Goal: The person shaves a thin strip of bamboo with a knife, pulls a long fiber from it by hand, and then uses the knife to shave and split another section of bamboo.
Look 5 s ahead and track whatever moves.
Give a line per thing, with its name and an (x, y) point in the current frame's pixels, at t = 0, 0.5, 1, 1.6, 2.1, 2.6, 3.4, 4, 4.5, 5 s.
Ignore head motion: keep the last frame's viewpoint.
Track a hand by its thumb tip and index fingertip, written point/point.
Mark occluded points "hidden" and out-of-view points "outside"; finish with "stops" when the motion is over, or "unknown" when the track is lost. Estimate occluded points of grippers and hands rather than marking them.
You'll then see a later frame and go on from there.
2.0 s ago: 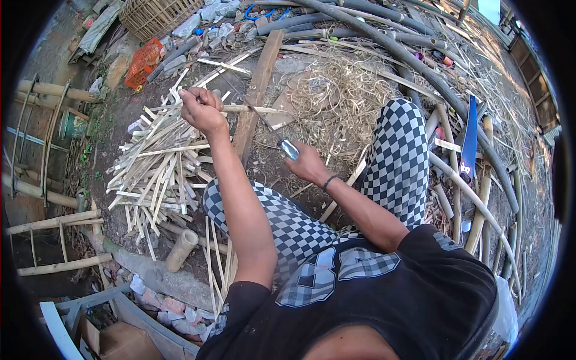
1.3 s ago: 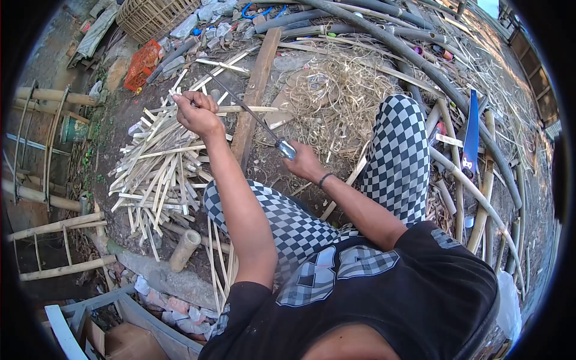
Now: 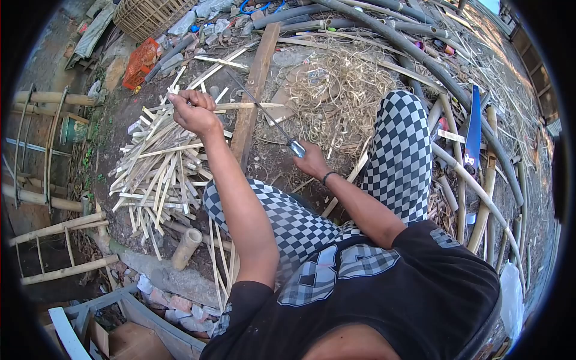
long knife with shiny metal collar: (267, 115) (303, 130) (303, 128) (251, 109) (240, 106) (260, 113) (250, 109) (256, 110) (304, 127) (298, 124)
thin bamboo strip: (236, 105) (238, 107) (243, 107) (246, 104) (247, 104) (249, 104) (248, 104) (248, 105) (250, 108) (242, 103)
left hand: (167, 93)/(194, 98) (165, 96)/(192, 100) (186, 85)/(204, 101) (194, 81)/(206, 106) (195, 83)/(204, 105) (195, 83)/(204, 104) (194, 83)/(202, 104) (194, 83)/(202, 104) (193, 84)/(205, 108) (178, 98)/(199, 114)
right hand: (295, 155)/(297, 147) (309, 159)/(312, 154) (308, 160)/(314, 157) (271, 144)/(277, 139) (269, 141)/(274, 130) (278, 139)/(286, 133) (281, 145)/(286, 135) (285, 147)/(287, 136) (303, 155)/(312, 156) (300, 150)/(306, 148)

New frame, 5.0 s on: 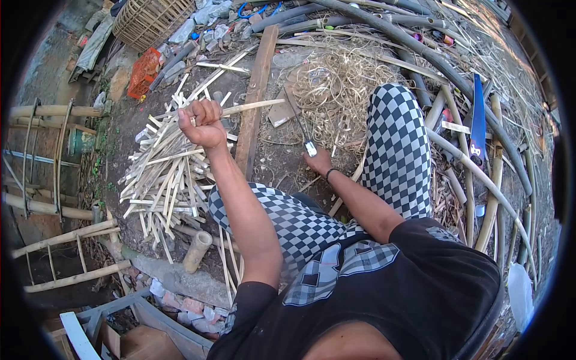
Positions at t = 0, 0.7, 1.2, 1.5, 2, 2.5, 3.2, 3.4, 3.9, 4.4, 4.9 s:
long knife with shiny metal collar: (301, 124) (299, 121) (256, 113) (270, 112) (283, 119) (288, 115) (296, 126) (271, 118) (300, 122) (296, 119) (263, 112)
left hand: (177, 107)/(199, 120) (191, 94)/(205, 115) (197, 87)/(205, 112) (190, 90)/(201, 113) (190, 94)/(200, 115) (187, 93)/(198, 115) (188, 93)/(199, 115) (187, 93)/(199, 113) (186, 92)/(199, 113) (192, 95)/(204, 108) (192, 97)/(204, 111)
right hand: (303, 149)/(310, 147) (301, 145)/(308, 151) (272, 140)/(279, 136) (280, 138)/(289, 136) (289, 142)/(298, 141) (293, 141)/(301, 139) (300, 146)/(309, 141) (282, 138)/(291, 132) (304, 148)/(313, 144) (297, 143)/(306, 143) (278, 142)/(285, 138)

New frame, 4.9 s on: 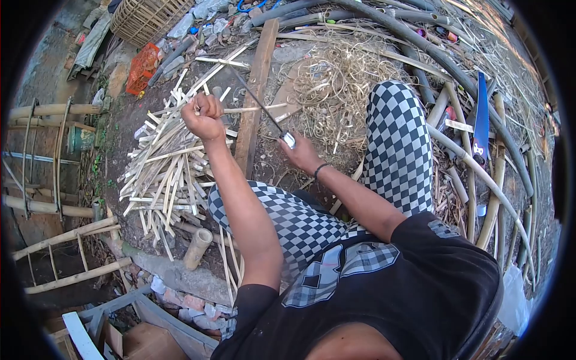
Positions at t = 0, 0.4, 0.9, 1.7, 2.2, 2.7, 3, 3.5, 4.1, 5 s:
long knife with shiny metal collar: (263, 108) (253, 102) (295, 105) (267, 117) (239, 108) (272, 116) (273, 119) (247, 101) (236, 106) (297, 114)
left hand: (189, 95)/(202, 110) (198, 87)/(209, 104) (186, 97)/(200, 111) (186, 96)/(198, 110) (183, 97)/(195, 111) (182, 99)/(196, 112) (182, 99)/(196, 113) (185, 97)/(199, 109) (182, 103)/(195, 114) (177, 106)/(192, 116)
right hand: (278, 139)/(286, 135) (271, 132)/(282, 130) (296, 127)/(306, 130) (277, 137)/(286, 133) (266, 136)/(277, 129) (282, 133)/(292, 131) (284, 139)/(294, 134) (269, 130)/(279, 126) (267, 135)/(276, 127) (304, 139)/(313, 141)

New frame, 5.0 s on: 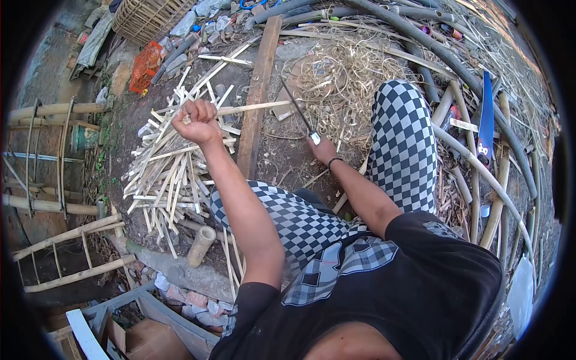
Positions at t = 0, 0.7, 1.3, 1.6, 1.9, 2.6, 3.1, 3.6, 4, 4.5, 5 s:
long knife with shiny metal collar: (300, 112) (279, 72) (296, 104) (284, 78) (303, 113) (300, 112) (299, 112) (288, 79) (290, 99) (302, 113) (241, 96)
left hand: (177, 106)/(193, 116) (185, 97)/(199, 108) (188, 97)/(200, 108) (183, 93)/(204, 109) (183, 90)/(202, 107) (188, 88)/(203, 105) (189, 90)/(205, 108) (188, 90)/(205, 107) (185, 94)/(201, 110) (185, 96)/(202, 110) (190, 92)/(208, 105)
right hand: (308, 137)/(316, 139) (292, 116)/(299, 110) (304, 132)/(314, 134) (297, 118)/(305, 116) (308, 135)/(318, 135) (305, 136)/(313, 139) (304, 136)/(313, 135) (296, 119)/(303, 118) (301, 129)/(310, 130) (306, 136)/(314, 140) (268, 130)/(278, 124)

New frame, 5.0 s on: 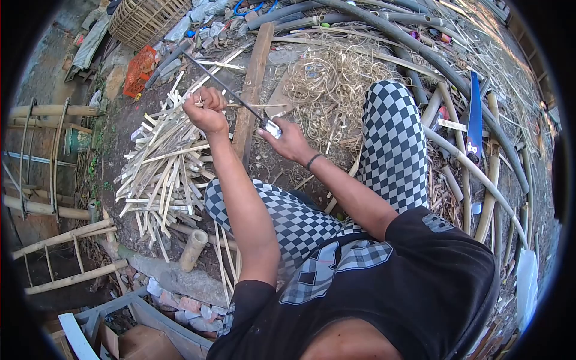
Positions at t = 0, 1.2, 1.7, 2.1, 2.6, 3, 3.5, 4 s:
long knife with shiny metal collar: (236, 97) (251, 103) (284, 114) (229, 108) (232, 101) (250, 103) (267, 108) (291, 114)
thin bamboo strip: (241, 105) (235, 106) (233, 107) (230, 108) (231, 104) (230, 109) (225, 113) (228, 113)
left hand: (188, 89)/(204, 103) (179, 95)/(195, 106) (175, 101)/(192, 111) (166, 102)/(186, 108) (174, 105)/(190, 109) (170, 113)/(183, 116) (168, 119)/(181, 121) (167, 120)/(181, 122)
right hand: (261, 129)/(271, 125) (267, 131)/(275, 127) (287, 136)/(295, 139) (253, 134)/(262, 126) (256, 131)/(266, 130) (265, 130)/(275, 131) (273, 128)/(282, 128) (295, 132)/(305, 136)

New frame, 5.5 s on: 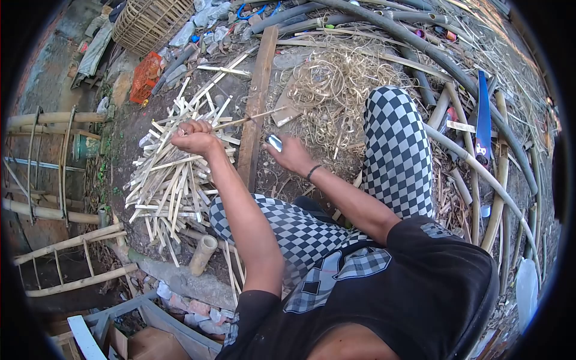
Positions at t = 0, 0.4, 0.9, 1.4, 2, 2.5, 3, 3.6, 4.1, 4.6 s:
long knife with shiny metal collar: (253, 123) (283, 114) (281, 116) (234, 126) (274, 120) (294, 123) (300, 126) (288, 117) (237, 105) (254, 109)
left hand: (172, 127)/(188, 132) (174, 128)/(188, 133) (173, 128)/(187, 134) (176, 118)/(192, 125) (181, 112)/(195, 121) (177, 118)/(190, 126) (174, 128)/(187, 130) (170, 115)/(191, 114) (174, 115)/(196, 115) (166, 124)/(189, 124)
right hand: (267, 143)/(277, 138) (292, 142)/(299, 142) (291, 143)/(299, 144) (253, 146)/(262, 137) (286, 141)/(297, 139) (297, 143)/(306, 148) (306, 151)/(315, 149) (293, 142)/(303, 148) (260, 143)/(268, 141) (267, 139)/(276, 136)

